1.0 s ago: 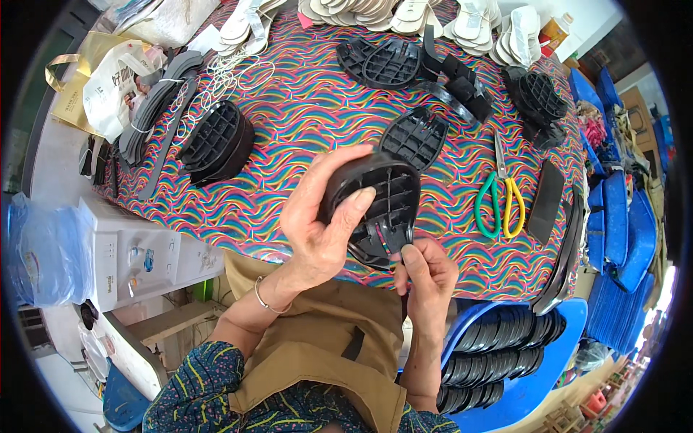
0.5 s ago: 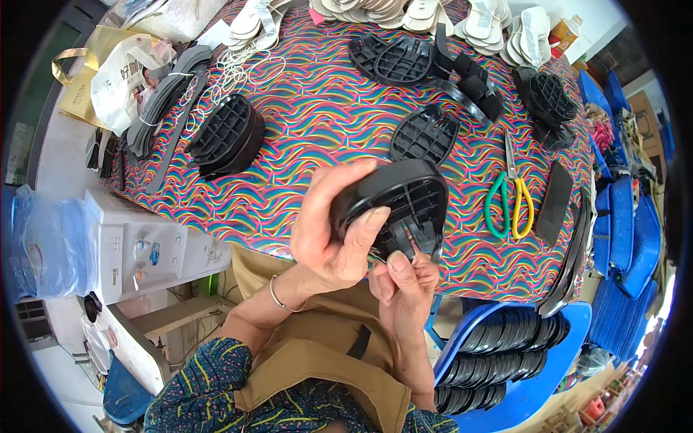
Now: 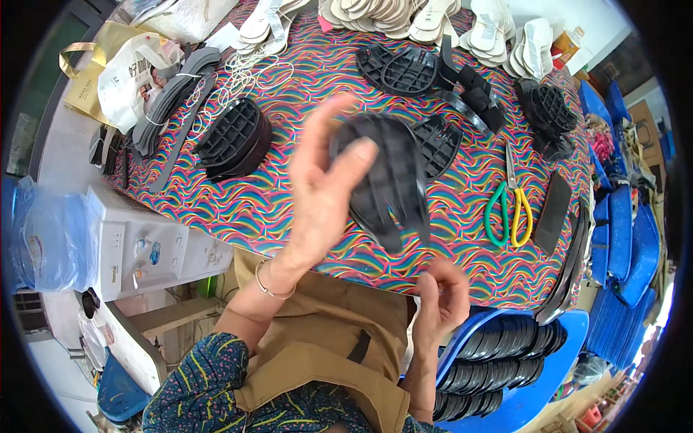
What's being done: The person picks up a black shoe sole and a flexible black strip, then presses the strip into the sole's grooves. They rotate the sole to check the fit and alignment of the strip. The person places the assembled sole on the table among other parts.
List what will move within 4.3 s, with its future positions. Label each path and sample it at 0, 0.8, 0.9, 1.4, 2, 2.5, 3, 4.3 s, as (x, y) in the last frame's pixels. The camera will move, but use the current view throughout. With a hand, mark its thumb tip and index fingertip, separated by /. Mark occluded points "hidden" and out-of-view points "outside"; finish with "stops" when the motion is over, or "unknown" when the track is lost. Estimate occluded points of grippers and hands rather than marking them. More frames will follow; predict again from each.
black shoe sole with edge strip: (381, 176) (423, 230) (420, 230) (403, 227) (400, 210) (403, 198) (403, 194) (237, 118)
left hand: (374, 148)/(364, 110) (404, 189)/(434, 206) (407, 192)/(435, 207) (405, 196)/(419, 196) (385, 166)/(407, 171) (371, 157)/(399, 157) (368, 160)/(392, 158) (190, 122)/(192, 107)
right hand: (430, 276)/(428, 271) (489, 227)/(470, 207) (483, 225)/(466, 209) (465, 209)/(440, 200) (444, 231)/(433, 204) (412, 240)/(441, 201) (393, 236)/(441, 198) (373, 221)/(366, 208)

